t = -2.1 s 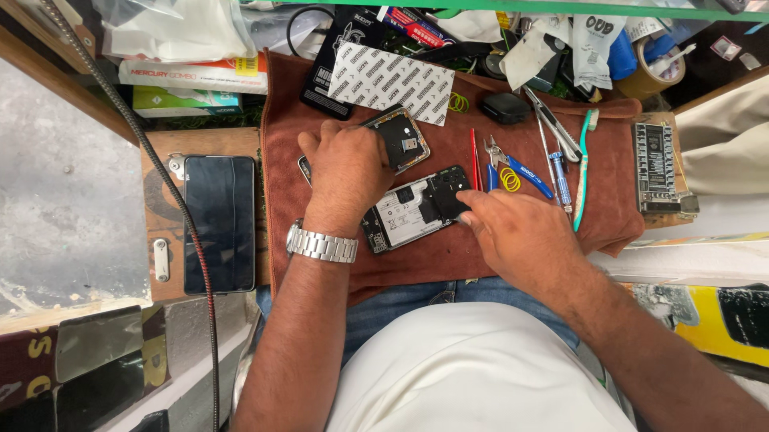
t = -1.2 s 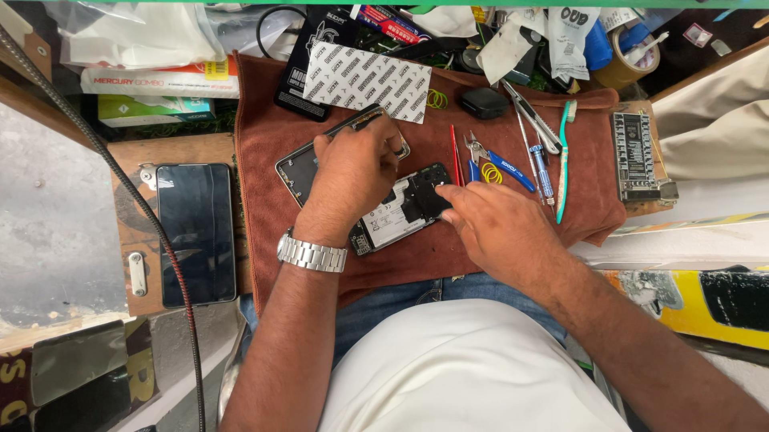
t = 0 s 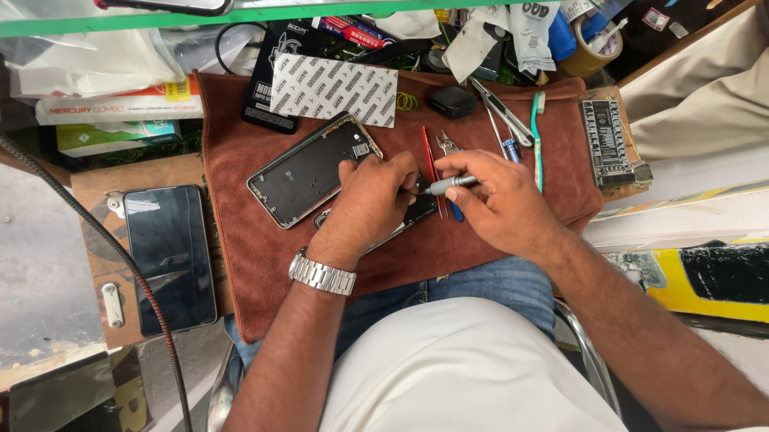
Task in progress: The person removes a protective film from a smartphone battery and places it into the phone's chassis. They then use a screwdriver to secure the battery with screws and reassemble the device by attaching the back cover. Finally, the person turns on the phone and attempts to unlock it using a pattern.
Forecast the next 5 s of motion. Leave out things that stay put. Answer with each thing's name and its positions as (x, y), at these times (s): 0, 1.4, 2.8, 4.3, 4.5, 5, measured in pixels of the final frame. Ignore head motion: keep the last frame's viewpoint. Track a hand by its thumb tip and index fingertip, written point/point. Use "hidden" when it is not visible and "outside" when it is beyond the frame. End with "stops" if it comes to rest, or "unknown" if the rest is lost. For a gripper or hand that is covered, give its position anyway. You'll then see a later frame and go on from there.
grey precision screwdriver: (452, 184) (462, 180) (439, 173) (463, 190) (463, 195) (455, 200)
left hand: (410, 195)/(408, 188) (429, 210)/(430, 188) (408, 189)/(409, 178) (355, 159)/(347, 156) (327, 157)/(311, 153) (332, 174)/(320, 161)
right hand: (452, 189)/(443, 164) (465, 187)/(455, 171) (445, 180)/(432, 168) (461, 194)/(457, 181) (463, 201)/(456, 190) (451, 205)/(445, 190)

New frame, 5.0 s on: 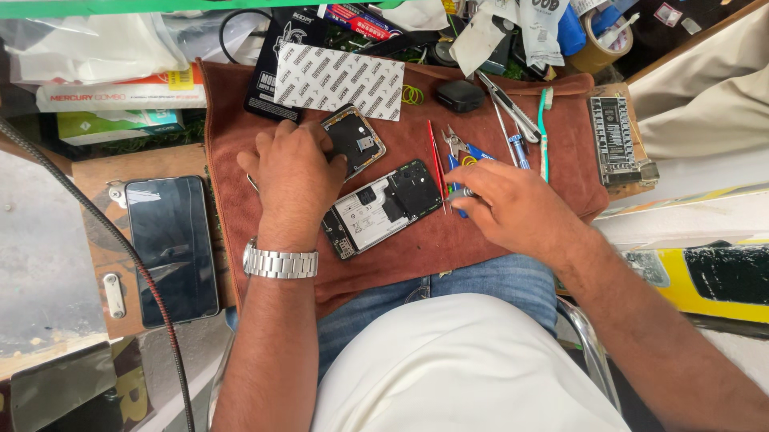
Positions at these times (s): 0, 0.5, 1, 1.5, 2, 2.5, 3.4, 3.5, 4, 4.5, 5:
grey precision screwdriver: (464, 194) (457, 198) (464, 198) (471, 187) (450, 203) (444, 205) (433, 209) (434, 208) (438, 205) (439, 176) (420, 175)
left hand: (338, 165)/(326, 152) (410, 207)/(416, 187) (409, 207)/(420, 186) (424, 206)/(425, 196) (334, 166)/(316, 157) (390, 194)/(371, 175) (406, 204)/(391, 182) (405, 204)/(391, 183) (405, 220)/(412, 206) (343, 164)/(342, 152) (391, 200)/(394, 172)
right hand: (460, 199)/(454, 184) (468, 204)/(447, 180) (472, 203)/(456, 177) (471, 192)/(469, 175) (446, 207)/(444, 196) (434, 227)/(418, 205) (437, 223)/(424, 195) (432, 214)/(423, 191) (432, 216)/(430, 194) (435, 179)/(436, 165) (417, 182)/(415, 167)

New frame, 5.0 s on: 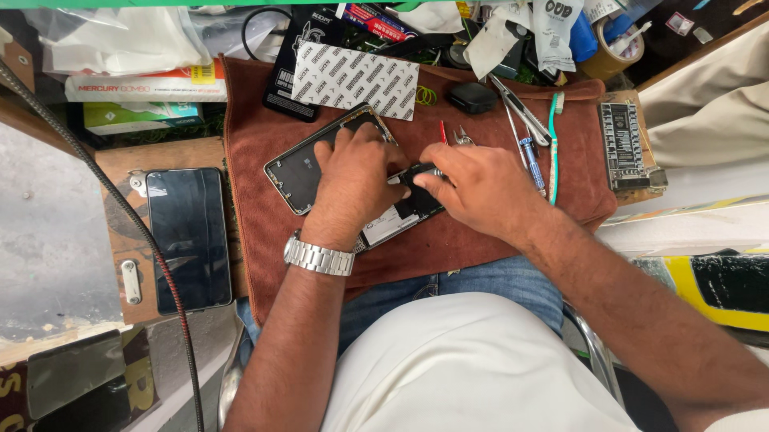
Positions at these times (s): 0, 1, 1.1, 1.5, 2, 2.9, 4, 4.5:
grey precision screwdriver: (430, 173) (429, 173) (434, 172) (453, 156) (460, 158) (442, 162) (440, 160) (451, 161)
left hand: (400, 197)/(404, 170) (401, 201)/(404, 169) (400, 199)/(404, 172) (407, 190)/(406, 182) (354, 158)/(353, 143) (410, 196)/(410, 167) (413, 195)/(411, 166) (411, 197)/(419, 167)
right hand: (427, 179)/(426, 165) (439, 187)/(428, 157) (417, 180)/(429, 161) (447, 152)/(454, 143) (453, 156)/(460, 149) (453, 173)/(448, 150) (454, 169)/(440, 144) (466, 173)/(459, 150)

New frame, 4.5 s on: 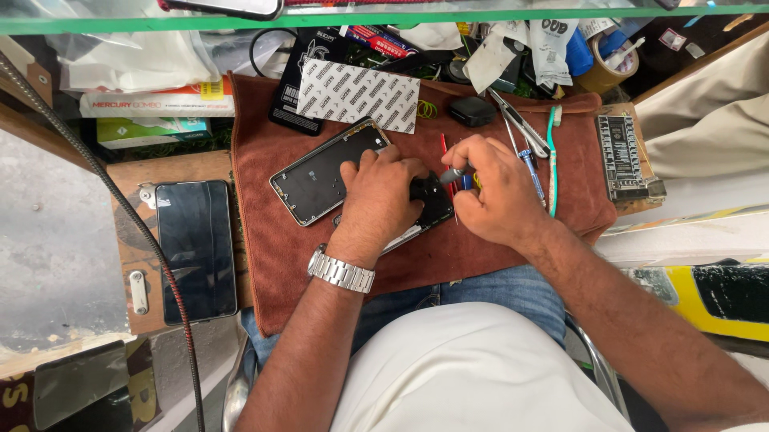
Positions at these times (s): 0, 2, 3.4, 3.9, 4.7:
opened smartphone with exposed battery: (404, 221) (404, 221) (453, 215) (473, 202) (499, 192)
grey precision screwdriver: (455, 174) (476, 189) stops
pale hollow phone frame: (334, 172) (322, 184) (543, 200) (549, 197) (497, 192)
left hand: (416, 209)/(424, 180) (289, 250)/(249, 175) (455, 259)/(418, 197) (455, 166)/(463, 153) (433, 159)/(524, 136)
right hand: (469, 185)/(462, 163) (572, 247)/(645, 197) (585, 211)/(501, 184) (591, 209)/(509, 174) (469, 285)/(528, 165)

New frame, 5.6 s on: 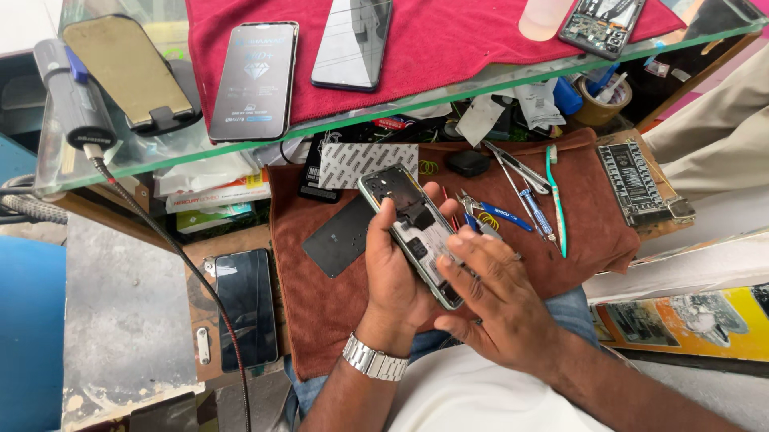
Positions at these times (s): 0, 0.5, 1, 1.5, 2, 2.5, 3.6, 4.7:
opened smartphone with exposed battery: (416, 235) (406, 248) (413, 233) (497, 254) (498, 254) (547, 237) (525, 241) (432, 228)
pale hollow phone frame: (415, 236) (405, 250) (413, 234) (495, 251) (496, 252) (545, 232) (523, 238) (431, 228)
left hand: (387, 205)/(437, 190) (363, 219)/(408, 212) (371, 214)/(388, 184) (469, 269)/(472, 235) (500, 271)/(494, 230) (495, 253)/(489, 223) (487, 246)/(466, 227) (455, 233)/(452, 203)
right hand: (438, 324)/(443, 257) (451, 283)/(446, 252) (474, 269)/(472, 240) (513, 285)/(528, 224) (531, 263)/(536, 232) (588, 249)/(600, 229) (561, 244)/(575, 223) (487, 272)/(493, 238)

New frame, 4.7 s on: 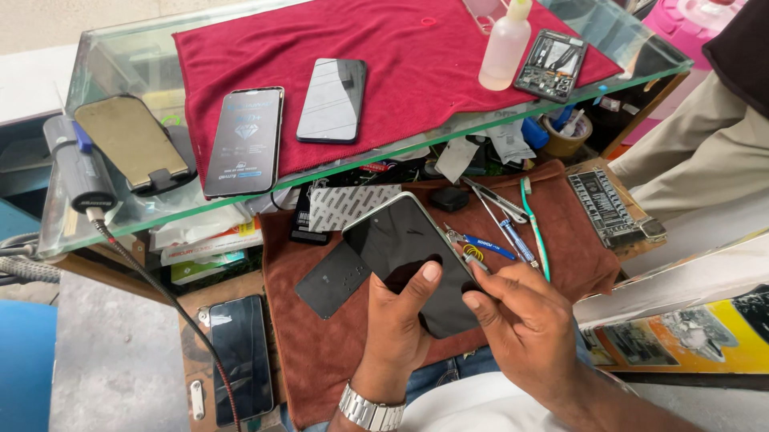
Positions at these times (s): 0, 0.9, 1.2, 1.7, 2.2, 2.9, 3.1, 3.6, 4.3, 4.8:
opened smartphone with exposed battery: (416, 264) (418, 266) (417, 260) (419, 265) (417, 263) (424, 269) (423, 267) (433, 271) (445, 276) (423, 266)
pale hollow phone frame: (416, 264) (418, 266) (417, 260) (419, 265) (417, 263) (424, 269) (423, 267) (433, 271) (445, 276) (423, 266)
left hand: (436, 267)/(432, 240) (347, 248)/(436, 228) (361, 236)/(435, 220) (365, 235)/(442, 228) (362, 233)/(439, 219) (370, 238)/(444, 227) (371, 238)/(443, 229) (381, 240)/(446, 233) (395, 242)/(460, 241) (372, 234)/(445, 228)
right hand: (470, 301)/(473, 269) (469, 299)/(482, 258) (465, 312)/(480, 267) (461, 306)/(481, 235) (441, 347)/(452, 289) (441, 346)/(451, 290) (441, 349)/(452, 294) (443, 344)/(454, 288) (444, 347)/(453, 286) (448, 350)/(456, 296)

